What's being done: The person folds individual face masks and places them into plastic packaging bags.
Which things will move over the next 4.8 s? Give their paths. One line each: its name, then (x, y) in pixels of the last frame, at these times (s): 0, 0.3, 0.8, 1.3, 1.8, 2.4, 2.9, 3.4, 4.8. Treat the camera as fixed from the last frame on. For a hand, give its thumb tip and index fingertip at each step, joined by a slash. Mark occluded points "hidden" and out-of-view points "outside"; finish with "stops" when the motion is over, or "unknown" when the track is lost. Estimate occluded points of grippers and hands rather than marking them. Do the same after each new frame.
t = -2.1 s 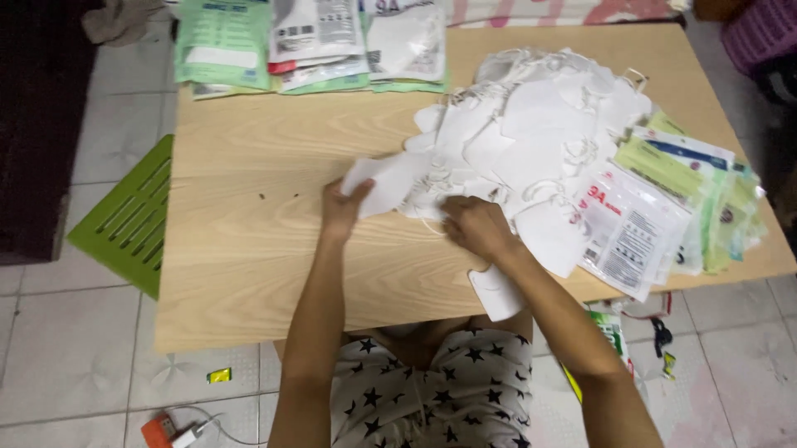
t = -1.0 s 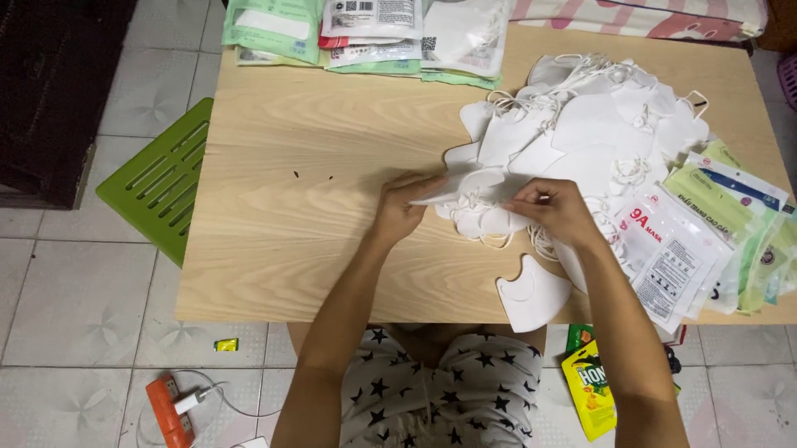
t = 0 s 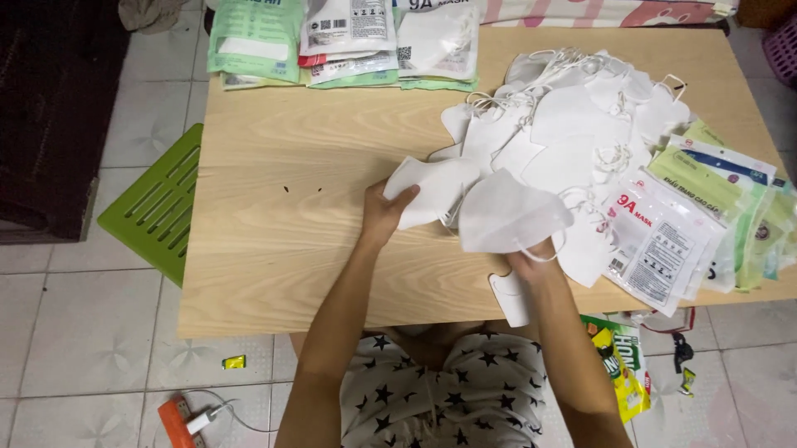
stack of folded white face masks: (430, 189) (413, 180) (439, 207) (422, 177) (416, 197) (372, 163) (379, 168) (389, 175) (387, 170)
white face mask: (511, 214) (458, 211) (452, 210) hidden hidden hidden hidden hidden hidden
white face mask: hidden hidden hidden hidden (454, 164) (445, 168) (465, 184) (471, 213) hidden
left hand: (415, 188)/(416, 190) (417, 189)/(423, 188) (433, 201)/(432, 194) (401, 178)/(408, 174) (412, 200)/(416, 189) (353, 164)/(353, 158) (362, 166)/(362, 161) (373, 171)/(372, 164) (367, 164)/(367, 159)
right hand: (490, 230)/(496, 208) (453, 212)/(458, 197) (451, 206)/(454, 198) (501, 191)/(511, 173) (414, 206)/(437, 189) (452, 171)/(455, 166) (479, 201)/(492, 197) (507, 212)/(509, 192) (456, 238)/(450, 202)

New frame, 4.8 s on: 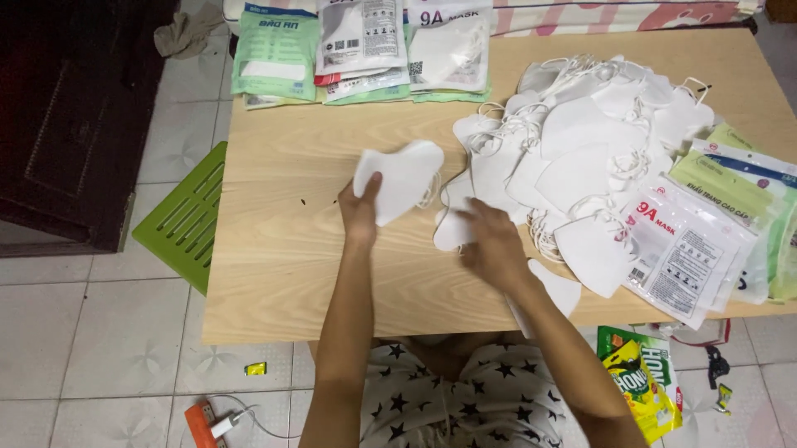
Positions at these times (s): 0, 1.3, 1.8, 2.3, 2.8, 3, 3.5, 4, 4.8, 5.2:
stack of folded white face masks: (397, 180) (421, 202) (382, 172) (391, 177) (393, 179) (399, 186) (421, 198) (397, 174) (404, 183) (403, 185)
white face mask: (456, 224) (436, 199) hidden hidden hidden hidden hidden hidden hidden hidden
white face mask: hidden hidden (460, 190) (456, 191) (497, 174) (480, 167) (438, 193) hidden hidden hidden
white face mask: hidden hidden hidden hidden hidden hidden hidden (478, 194) (472, 196) (505, 187)
left hand: (377, 176)/(377, 171) (416, 192)/(414, 186) (364, 171)/(365, 170) (371, 172)/(373, 174) (374, 173)/(377, 175) (386, 177)/(387, 178) (399, 182)/(405, 179) (382, 180)/(382, 174) stops
right hand: (466, 245)/(459, 210) (447, 218)/(450, 202) (498, 231)/(496, 221) (467, 201)/(457, 194) (540, 177)/(546, 169) (513, 176)/(516, 164) (461, 200)/(457, 184) (496, 188)/(492, 171) (477, 192)/(484, 182) (544, 182)/(558, 158)

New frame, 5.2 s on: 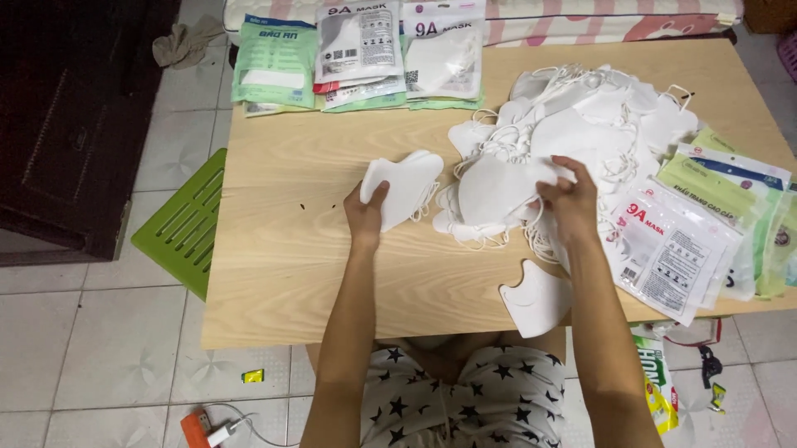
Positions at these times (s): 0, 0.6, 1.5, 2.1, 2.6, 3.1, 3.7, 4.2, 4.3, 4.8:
stack of folded white face masks: (401, 188) (403, 202) (418, 219) (449, 295) (428, 298) (431, 289) (448, 318) (421, 304) (425, 306) (429, 297)
white face mask: (501, 189) (446, 217) hidden hidden hidden hidden hidden hidden hidden hidden
white face mask: (573, 137) (573, 137) (573, 137) (573, 137) (573, 137) (573, 137) (573, 137) (573, 137) (571, 131) (596, 104)
left hand: (383, 183)/(384, 180) (392, 193)/(392, 183) (425, 224)/(427, 216) (398, 329)/(385, 269) unknown
right hand: (539, 184)/(552, 161) (478, 205)/(483, 191) (422, 227)/(426, 198) (466, 302)/(461, 280) (443, 303)/(443, 292) (442, 294)/(450, 297) (467, 308)/(472, 291) (561, 144)/(586, 136) (557, 152)/(589, 120) (612, 114)/(616, 110)

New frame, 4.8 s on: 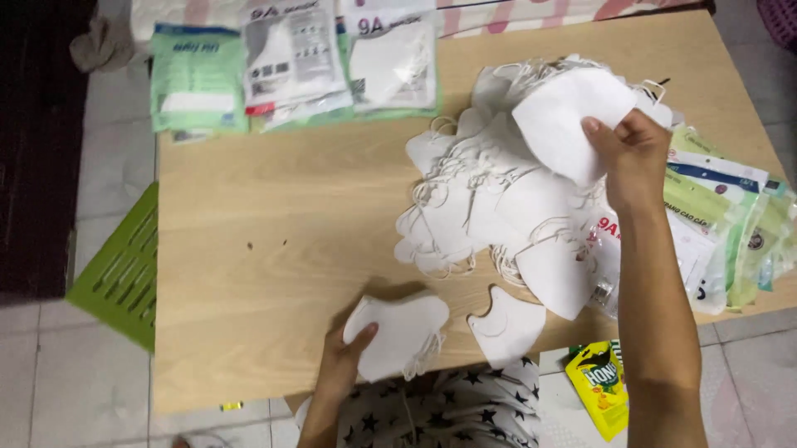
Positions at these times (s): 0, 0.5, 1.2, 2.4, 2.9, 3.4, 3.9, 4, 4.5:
stack of folded white face masks: (396, 333) (379, 337) (382, 343) (376, 304) (355, 240) (361, 256) (363, 260) stops
white face mask: (570, 122) (387, 341) hidden hidden hidden hidden hidden hidden hidden
left hand: (372, 328)/(365, 304) (366, 323)/(370, 295) (382, 346)/(387, 330) (328, 264)/(356, 244) (339, 197)/(341, 216) (357, 214)/(347, 237) (352, 215)/(344, 234) (352, 215)/(345, 234) (354, 218)/(351, 237)
right hand: (591, 124)/(596, 119) (402, 325)/(416, 318) (389, 340)/(391, 313) (391, 328)/(393, 306) (360, 260)/(354, 236) (365, 266)/(360, 250) (375, 240)/(367, 236) (375, 237)/(373, 228) (366, 264)/(367, 254)

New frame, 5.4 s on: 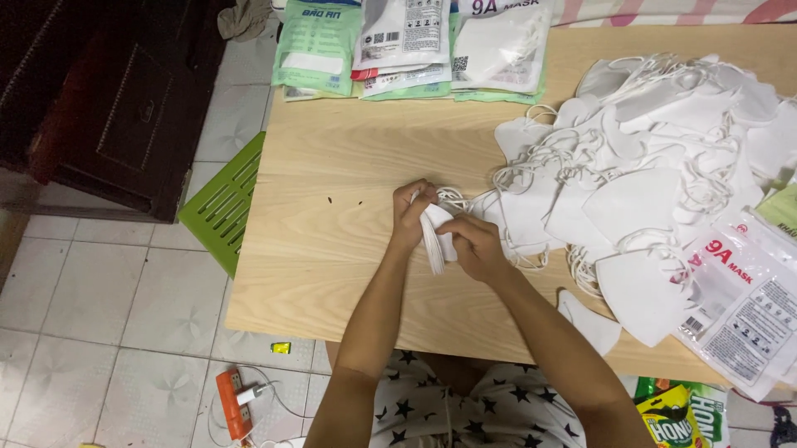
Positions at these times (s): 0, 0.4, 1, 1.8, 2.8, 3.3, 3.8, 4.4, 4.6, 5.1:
right hand: (454, 226)/(437, 231) (433, 241)/(439, 231) (444, 236)/(453, 235) (432, 248)/(442, 242) (437, 243)/(452, 246) (435, 242)/(440, 242) (451, 232)/(438, 231) (427, 249)/(438, 245) (432, 241)/(439, 247) (449, 241)/(445, 236)

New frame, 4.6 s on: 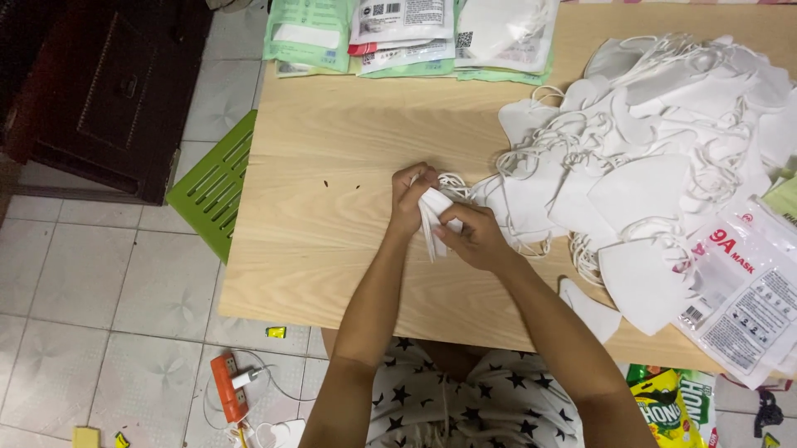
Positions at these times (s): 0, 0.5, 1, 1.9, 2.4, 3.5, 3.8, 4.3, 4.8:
right hand: (435, 225)/(441, 231) (451, 225)/(448, 220) (430, 235)/(438, 235) (452, 226)/(435, 231) (430, 233)/(438, 228) (441, 227)/(447, 227) (446, 224)/(442, 227) (438, 230)/(436, 230) (445, 226)/(442, 217)

